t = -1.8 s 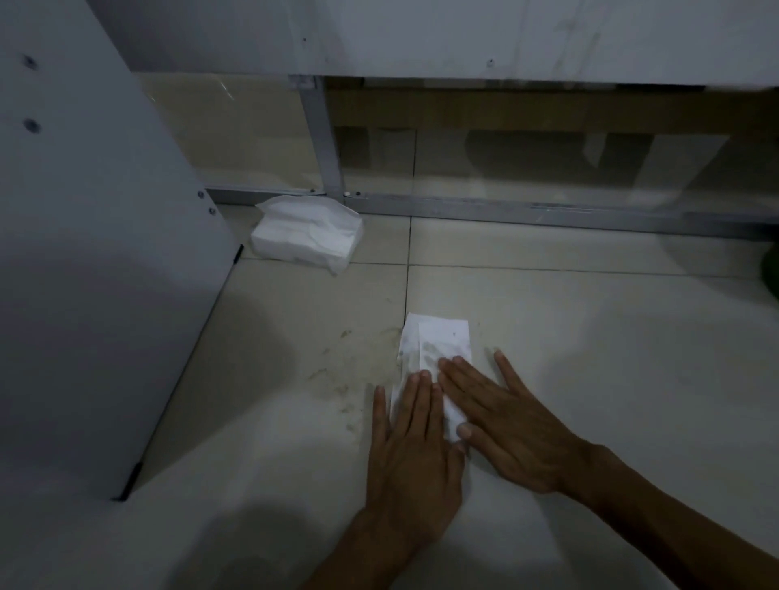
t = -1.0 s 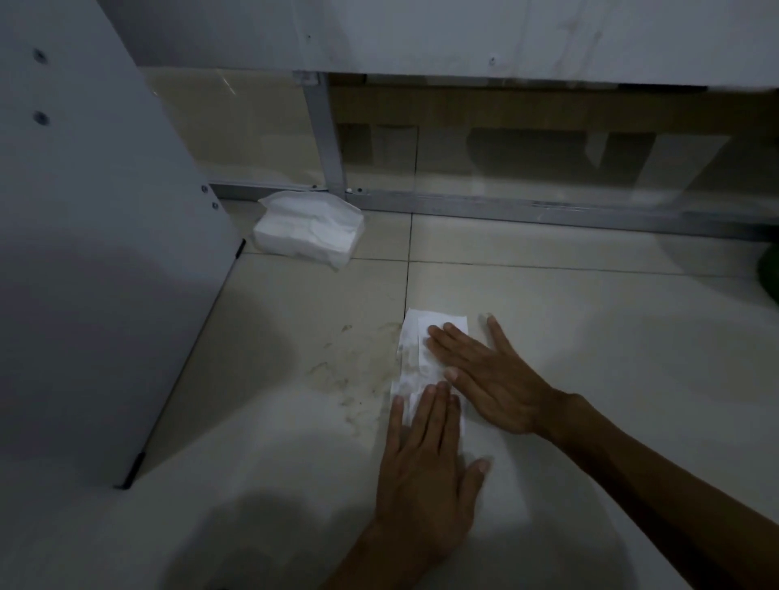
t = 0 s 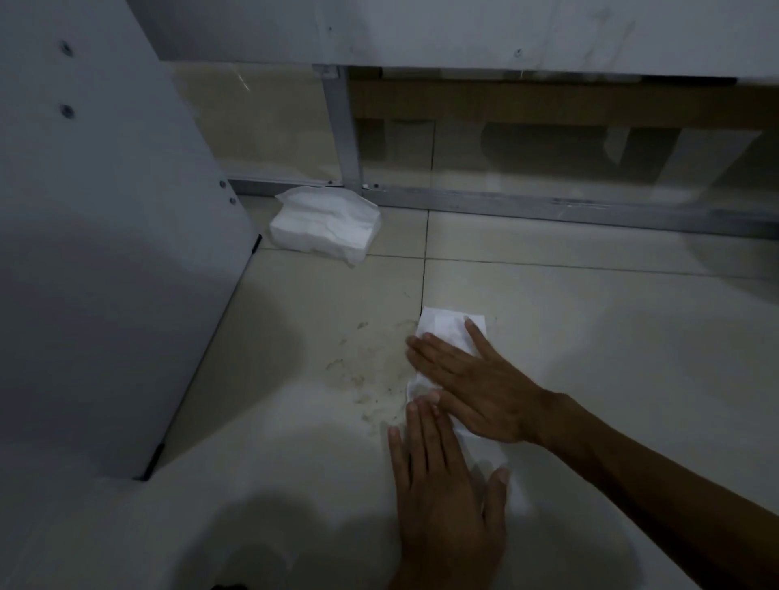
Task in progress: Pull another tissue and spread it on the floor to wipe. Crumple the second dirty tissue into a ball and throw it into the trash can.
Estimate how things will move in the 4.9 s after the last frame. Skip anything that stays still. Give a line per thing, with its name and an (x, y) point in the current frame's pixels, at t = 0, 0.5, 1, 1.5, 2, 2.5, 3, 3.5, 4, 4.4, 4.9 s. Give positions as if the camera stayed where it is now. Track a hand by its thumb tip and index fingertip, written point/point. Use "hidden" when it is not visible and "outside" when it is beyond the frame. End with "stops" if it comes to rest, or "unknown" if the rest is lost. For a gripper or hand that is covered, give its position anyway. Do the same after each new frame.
white paper tissue: (448, 369) (447, 370) (453, 374) (450, 378) (450, 385) (452, 395) (449, 402) (452, 414) (449, 409) (451, 409) (456, 437)
left hand: (508, 463)/(438, 406) (503, 485)/(454, 424) (454, 385)/(457, 311) (440, 403)/(457, 320) (438, 401)/(454, 338) (432, 407)/(449, 363) (428, 425)/(445, 379) (425, 422)/(445, 392) (414, 404)/(418, 410) (421, 454)/(438, 445) (445, 443)/(446, 408)
right hand: (435, 390)/(415, 349) (472, 380)/(474, 308) (471, 416)/(477, 320) (473, 413)/(469, 328) (474, 410)/(466, 343) (479, 412)/(461, 367) (482, 426)/(462, 383) (479, 435)/(463, 396) (478, 435)/(464, 417) (462, 441)/(459, 431) (435, 483)/(446, 435)

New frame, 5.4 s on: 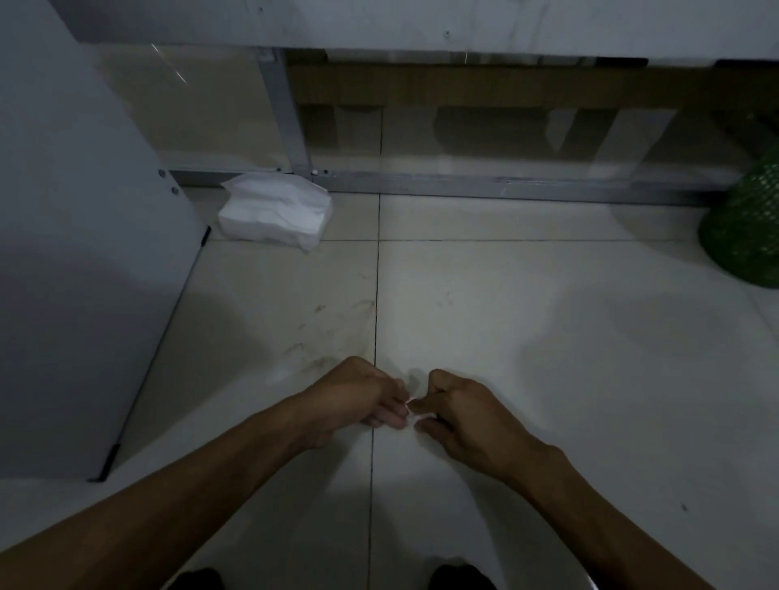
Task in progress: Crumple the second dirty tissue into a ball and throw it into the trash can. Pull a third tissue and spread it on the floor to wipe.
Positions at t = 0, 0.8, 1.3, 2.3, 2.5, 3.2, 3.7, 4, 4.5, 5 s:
white paper tissue: (409, 408) (482, 293) (682, 217) outside outside hidden hidden hidden hidden hidden
left hand: (407, 387)/(409, 403) (480, 294)/(480, 295) (669, 209)/(668, 221) (767, 40)/(773, 46) (706, 54)/(721, 57) (582, 21)/(578, 34) (276, 15)/(279, 37) (207, 83)/(205, 108) (213, 185)/(218, 170) (239, 193)/(235, 187)
right hand: (416, 419)/(410, 416) (496, 294)/(492, 280) (674, 231)/(692, 190) outside outside (755, 109)/(754, 92) (530, 62)/(548, 66) (389, 83)/(411, 93) (344, 183)/(334, 184) (313, 192)/(325, 179)

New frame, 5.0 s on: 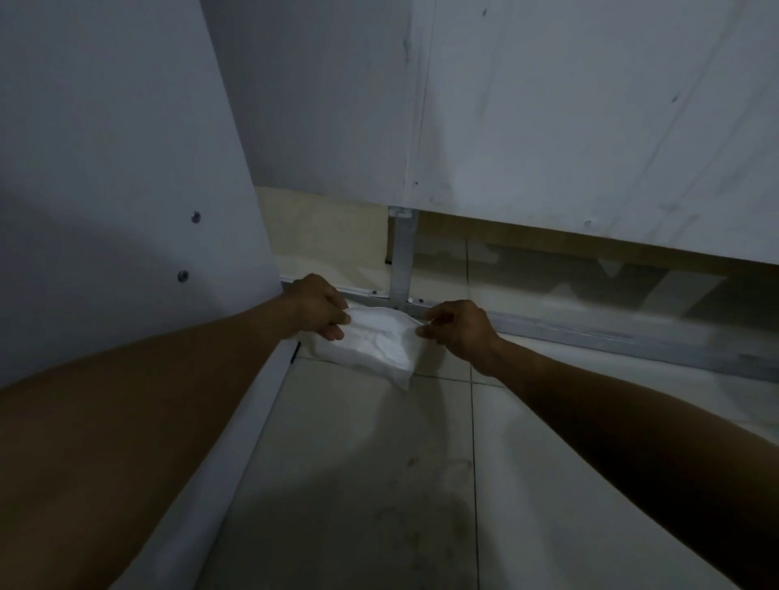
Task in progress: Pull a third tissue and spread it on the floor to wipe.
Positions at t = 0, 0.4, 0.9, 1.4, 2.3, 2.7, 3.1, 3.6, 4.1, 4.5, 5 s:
white paper tissue: (380, 324) (382, 318) (383, 287) (384, 264) (464, 286) (445, 379) (431, 502) (432, 521) stops
left hand: (346, 325)/(339, 314) (350, 303)/(345, 302) (350, 257)/(345, 259) (349, 217)/(344, 220) (400, 297)/(399, 291) (394, 435)/(400, 424) (385, 567)/(401, 562) outside outside/(398, 587) outside/(403, 588) outside
right hand: (419, 333)/(428, 317) (422, 317)/(424, 318) (436, 271)/(437, 271) (451, 236)/(454, 240) (572, 303)/(561, 301) (541, 436)/(532, 435) (513, 571)/(506, 559) outside outside/(498, 579) outside/(484, 561) (502, 583)/(501, 585)

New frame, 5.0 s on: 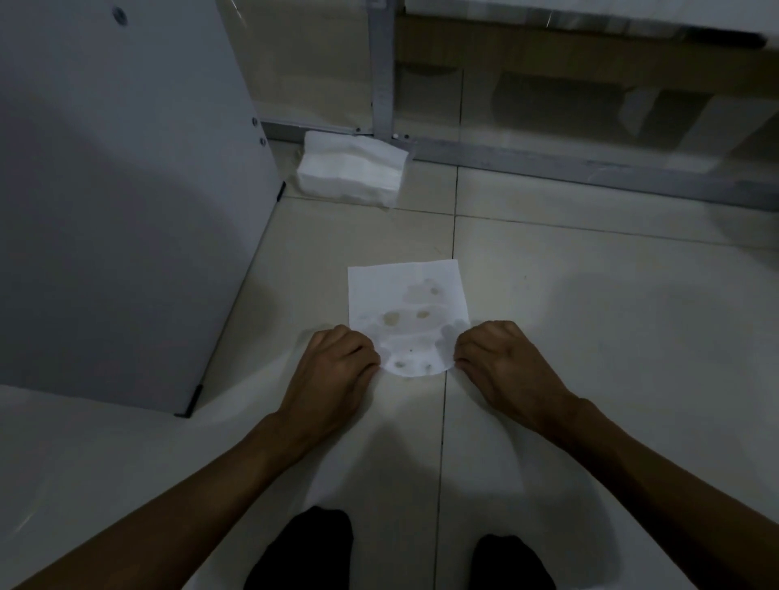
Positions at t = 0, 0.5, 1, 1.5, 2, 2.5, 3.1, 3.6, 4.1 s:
left hand: (371, 362)/(371, 365) (372, 362)/(371, 366) (391, 391)/(394, 364) (411, 429)/(414, 368) (415, 410)/(401, 350) (408, 368)/(392, 316) (409, 339)/(402, 289) (424, 377)/(418, 319) (408, 362)/(398, 308)
right hand: (466, 358)/(465, 360) (470, 359)/(468, 358) (456, 382)/(450, 362) (444, 415)/(426, 364) (435, 403)/(430, 348) (433, 376)/(429, 323) (431, 324)/(418, 289) (441, 329)/(425, 297) (439, 360)/(433, 312)

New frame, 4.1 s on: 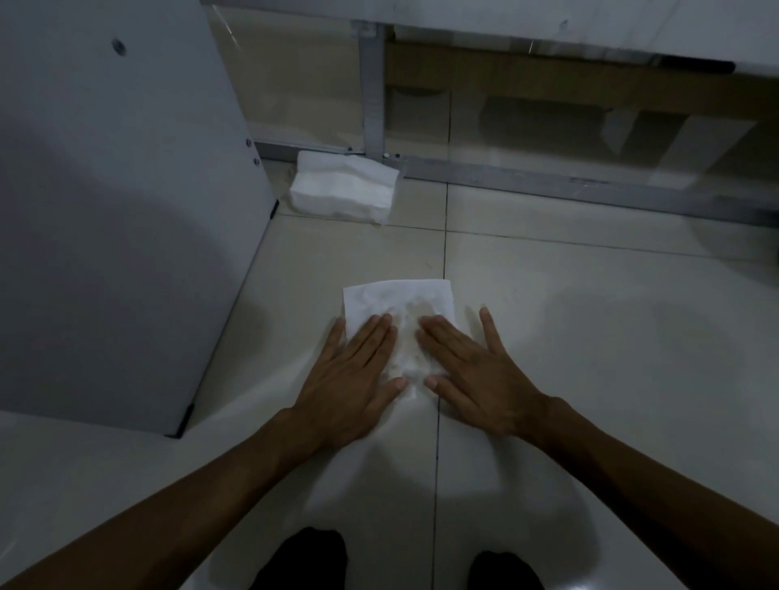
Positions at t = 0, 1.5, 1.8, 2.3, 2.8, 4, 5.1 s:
white paper tissue: (405, 338) (399, 340) (402, 340) (401, 339) (402, 344) (402, 348) (412, 374)
left hand: (401, 378)/(390, 324) (387, 346)/(378, 301) (365, 321)/(357, 287) (353, 293)/(355, 292) (373, 327)/(376, 298) (368, 309)/(383, 299) (400, 366)/(408, 345)
right hand: (432, 375)/(426, 327) (419, 347)/(408, 310) (427, 306)/(416, 286) (424, 284)/(418, 283) (415, 323)/(406, 296) (432, 305)/(403, 299) (423, 360)/(407, 353)

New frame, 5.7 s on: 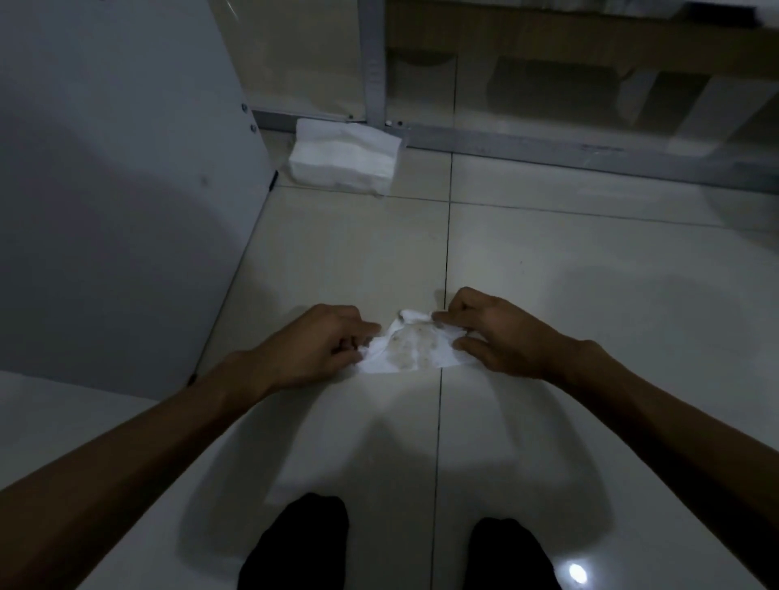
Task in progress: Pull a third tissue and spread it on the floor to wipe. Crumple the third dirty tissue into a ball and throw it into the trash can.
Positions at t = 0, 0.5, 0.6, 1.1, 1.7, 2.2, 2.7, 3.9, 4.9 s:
white paper tissue: (414, 346) (413, 343) (414, 342) (417, 344) (417, 341) (415, 338) (420, 334) (422, 366) (435, 366)
left hand: (365, 352)/(373, 338) (375, 361)/(394, 315) (381, 369)/(394, 317) (418, 375)/(401, 311) (350, 414)/(371, 360) (369, 394)/(389, 342) (398, 381)/(416, 332) (390, 384)/(419, 358) (432, 405)/(434, 350)
right hand: (457, 342)/(435, 314) (445, 361)/(443, 316) (445, 364)/(444, 315) (441, 363)/(441, 315) (494, 367)/(460, 328) (475, 364)/(441, 325) (454, 361)/(428, 334) (448, 373)/(429, 376) (443, 375)/(438, 375)

